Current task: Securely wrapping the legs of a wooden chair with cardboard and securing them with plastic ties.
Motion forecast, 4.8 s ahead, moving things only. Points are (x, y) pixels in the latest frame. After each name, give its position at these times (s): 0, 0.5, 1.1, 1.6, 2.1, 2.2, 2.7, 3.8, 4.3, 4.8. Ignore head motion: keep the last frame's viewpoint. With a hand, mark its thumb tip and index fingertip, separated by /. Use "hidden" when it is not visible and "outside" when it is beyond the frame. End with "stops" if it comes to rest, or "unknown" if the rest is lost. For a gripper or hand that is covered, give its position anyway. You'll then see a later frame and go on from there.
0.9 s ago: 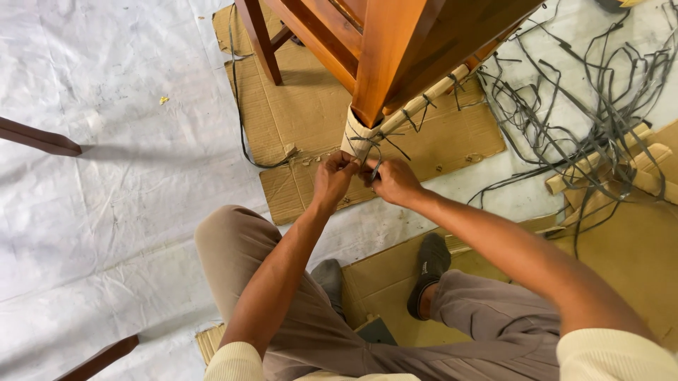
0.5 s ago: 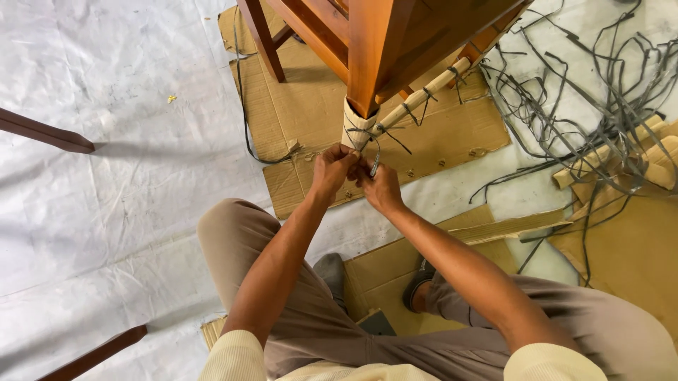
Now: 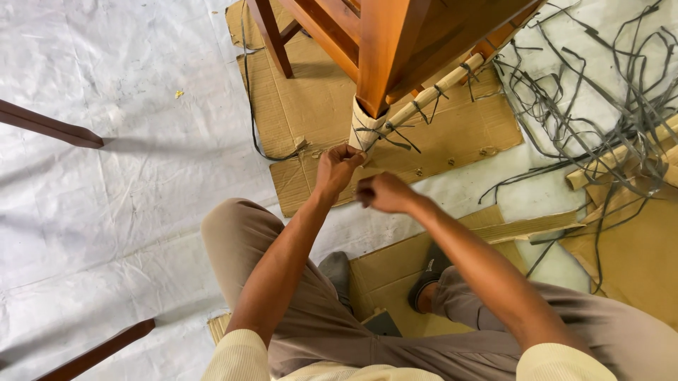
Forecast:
left hand: (361, 155)/(362, 157) (365, 159)/(367, 161) (363, 166)/(363, 162) (358, 159)/(357, 150) (347, 142)/(355, 147) (351, 144)/(360, 151) (358, 144)/(360, 154) (356, 153)/(354, 151) (354, 145)/(352, 146) (354, 154)/(363, 148)
right hand: (357, 197)/(362, 199) (361, 148)/(363, 142) (362, 154)/(356, 142) (374, 158)/(369, 149) (372, 156)/(371, 150) (372, 156)/(372, 150) (370, 152)/(373, 149) (379, 150)/(380, 146) (385, 146)/(390, 142) (376, 157)/(373, 147)

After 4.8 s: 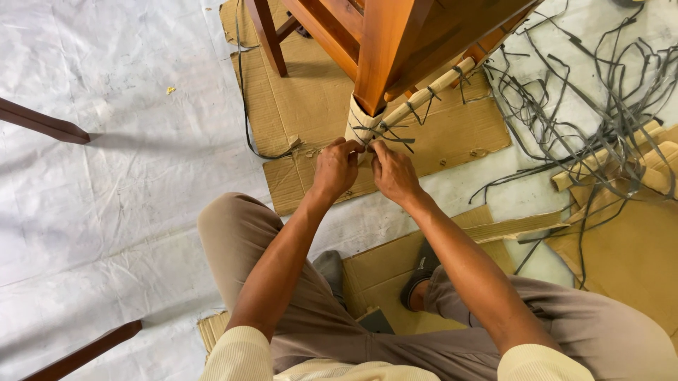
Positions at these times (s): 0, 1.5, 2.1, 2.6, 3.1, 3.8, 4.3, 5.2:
left hand: (352, 153)/(362, 147) (357, 151)/(356, 149) (353, 132)/(352, 135) (357, 139)/(355, 142) (356, 139)/(356, 141) (355, 140)/(355, 141) (353, 136)/(358, 140) (360, 139)/(361, 139)
right hand: (375, 157)/(372, 146) (369, 149)/(362, 144) (364, 144)/(362, 140) (368, 145)/(368, 140) stops

